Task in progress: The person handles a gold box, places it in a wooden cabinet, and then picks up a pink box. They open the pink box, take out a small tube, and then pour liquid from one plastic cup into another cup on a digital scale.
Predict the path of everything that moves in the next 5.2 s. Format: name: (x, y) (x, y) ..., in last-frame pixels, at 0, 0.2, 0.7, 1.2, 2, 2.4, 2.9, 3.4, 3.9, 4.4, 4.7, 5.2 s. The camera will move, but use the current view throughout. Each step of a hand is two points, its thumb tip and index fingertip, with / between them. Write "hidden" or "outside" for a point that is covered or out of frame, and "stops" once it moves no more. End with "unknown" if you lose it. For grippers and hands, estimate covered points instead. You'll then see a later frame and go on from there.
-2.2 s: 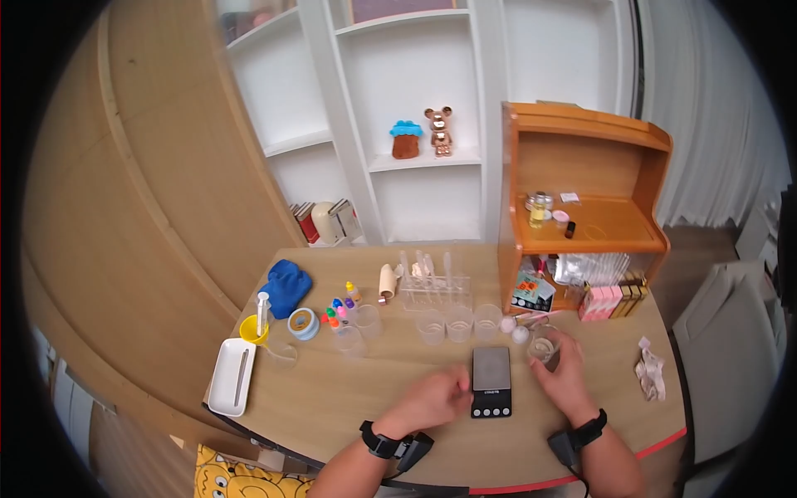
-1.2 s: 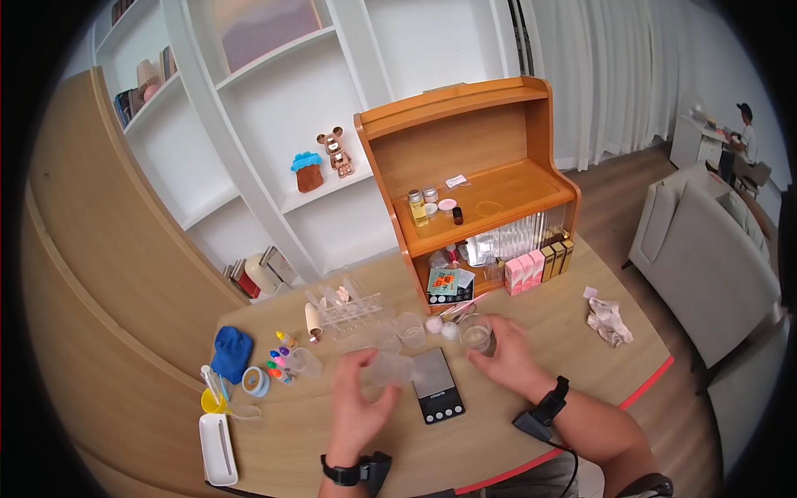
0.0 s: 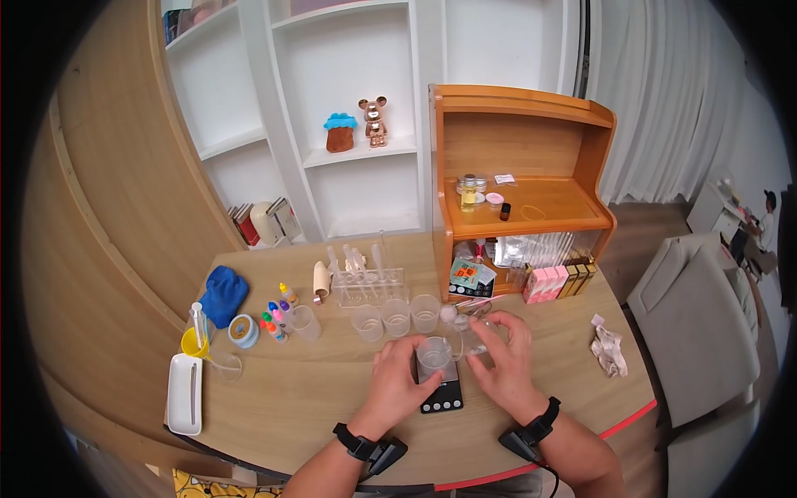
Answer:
small glass beaker: (468, 339) (468, 339) (479, 335) (486, 334) (490, 336) (490, 335) (489, 334) (471, 339) (469, 340) (468, 339) (478, 335) (499, 322)
clear plastic cup: (433, 357) (424, 355) (400, 347) (331, 328) (344, 327) stops
clear plastic cup: (303, 322) (303, 322) (303, 322) (303, 322) (305, 324) (305, 323) (435, 358) (437, 358) (438, 358) (437, 358) (415, 353) (304, 329)
right hand: (471, 358)/(472, 320) (471, 358)/(470, 321) (466, 355)/(482, 324) (475, 351)/(491, 322) (480, 350)/(495, 324) (481, 349)/(497, 321) (479, 352)/(495, 323) (474, 359)/(481, 324) (475, 357)/(474, 318) (476, 357)/(473, 319) (472, 356)/(487, 324) (490, 343)/(508, 313)

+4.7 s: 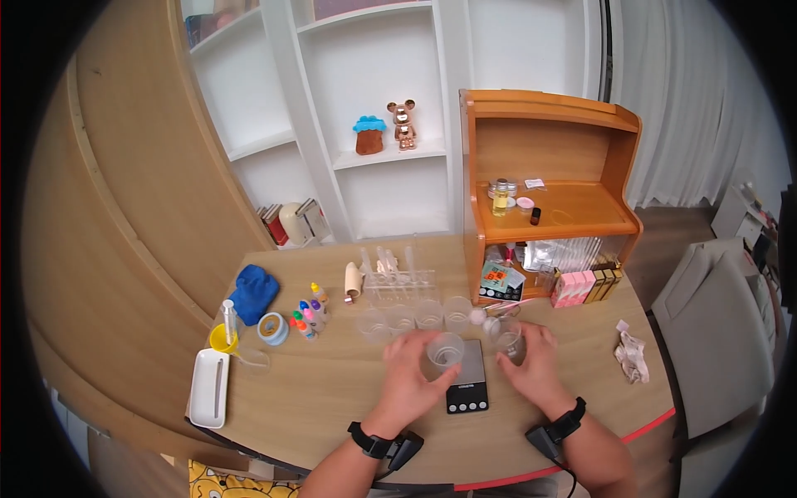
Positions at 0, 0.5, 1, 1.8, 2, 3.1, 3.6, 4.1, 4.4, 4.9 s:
small glass beaker: (506, 337) (527, 325) (531, 325) (524, 330) (524, 330) (524, 330) (524, 330) (524, 330) (524, 330) (526, 323)
clear plastic cup: (445, 354) (335, 328) (346, 330) stops
crumpled tissue: (631, 356) (631, 356) (631, 356) (623, 338) (566, 393) (454, 377) (504, 394) (623, 336) (627, 348) (627, 348)
left hand: (454, 371)/(439, 334) (346, 337)/(320, 314) (358, 339)/(333, 316) (431, 400)/(417, 335) (449, 415)/(426, 338) (458, 418)/(428, 339) (457, 418)/(429, 339) (458, 418)/(430, 340) (450, 412)/(422, 345) (333, 351)/(320, 342)
right hand: (500, 358)/(515, 327) (517, 346)/(536, 317) (529, 343)/(554, 304) (623, 352)/(630, 347) (565, 397)/(561, 383) (451, 392)/(442, 385) (512, 404)/(499, 392) (622, 354)/(630, 326) (547, 339)/(555, 307) (517, 341)/(537, 299)

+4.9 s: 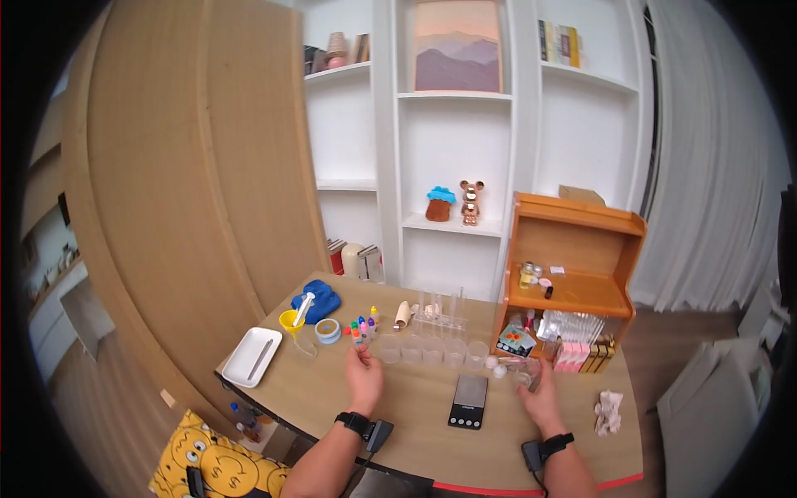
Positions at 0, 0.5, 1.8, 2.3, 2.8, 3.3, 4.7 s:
left hand: (375, 357)/(367, 348) (396, 361)/(378, 341) (397, 363)/(380, 337) (395, 363)/(383, 337) (395, 361)/(383, 340) (396, 360)/(383, 343) (409, 355)/(392, 334)

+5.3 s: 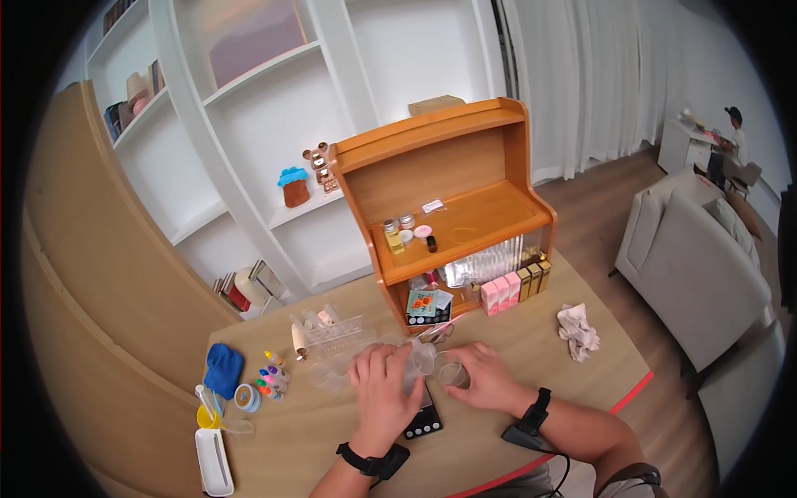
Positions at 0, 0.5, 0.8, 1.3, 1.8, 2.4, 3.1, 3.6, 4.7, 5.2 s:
clear plastic cup: (326, 376) (326, 376) (326, 376) (326, 376) (326, 376) (347, 380) (432, 357) (386, 364) (306, 383) (307, 382)
clear plastic cup: (417, 361) (430, 359) (427, 360) (282, 389) (286, 389) stops
left hand: (417, 381)/(409, 347) (424, 376)/(440, 349) (420, 375)/(432, 346) (294, 391)/(264, 377) (324, 392)/(288, 363) (363, 390)/(342, 361) (426, 372)/(442, 343) (399, 379)/(374, 343) (317, 388)/(295, 363) (485, 488)/(507, 474)

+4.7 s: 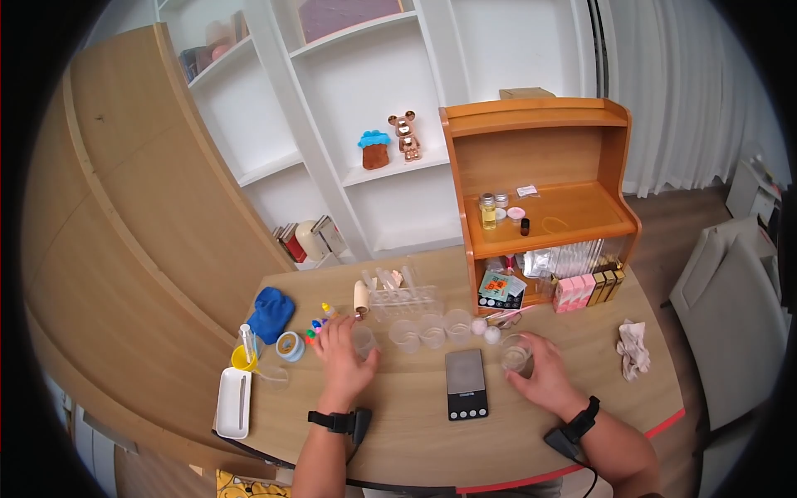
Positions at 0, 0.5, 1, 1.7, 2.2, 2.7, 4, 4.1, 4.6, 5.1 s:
clear plastic cup: (405, 334) (405, 334) (405, 334) (405, 334) (401, 336) (447, 408) (495, 349) (482, 346) (324, 374) (330, 365)
left hand: (371, 350)/(356, 320) (538, 482)/(565, 471) unknown

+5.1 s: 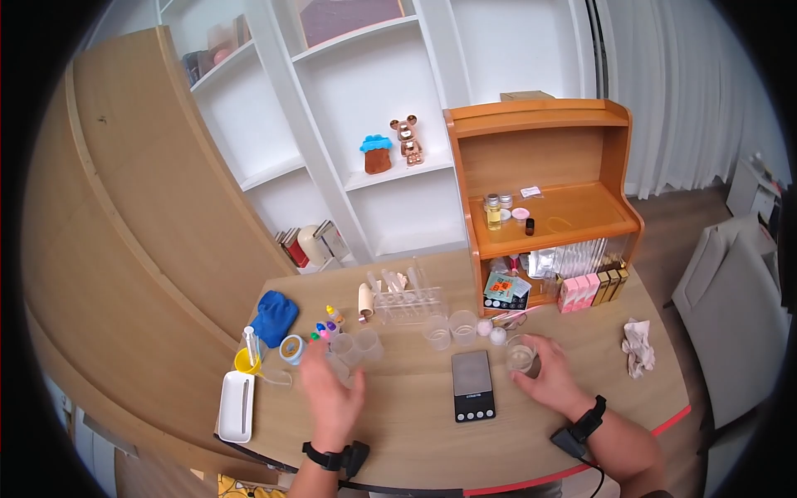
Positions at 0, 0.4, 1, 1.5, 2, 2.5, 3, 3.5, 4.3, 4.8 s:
clear plastic cup: (437, 332) (436, 332) (478, 346) (505, 342) (480, 348) (354, 371) (354, 366) (361, 368) stops
clear plastic cup: (463, 326) (463, 326) (463, 326) (463, 326) (463, 326) (463, 326) (463, 326) (463, 327) (505, 343) (513, 344)
left hand: (358, 371)/(324, 342) (446, 344)/(419, 316) (482, 358)/(475, 320) (491, 364)/(520, 332) (479, 364)/(474, 326) (364, 385)/(349, 353) (367, 379)/(345, 342) (469, 348)/(447, 315) (496, 362)/(512, 326) (496, 358)/(527, 333)

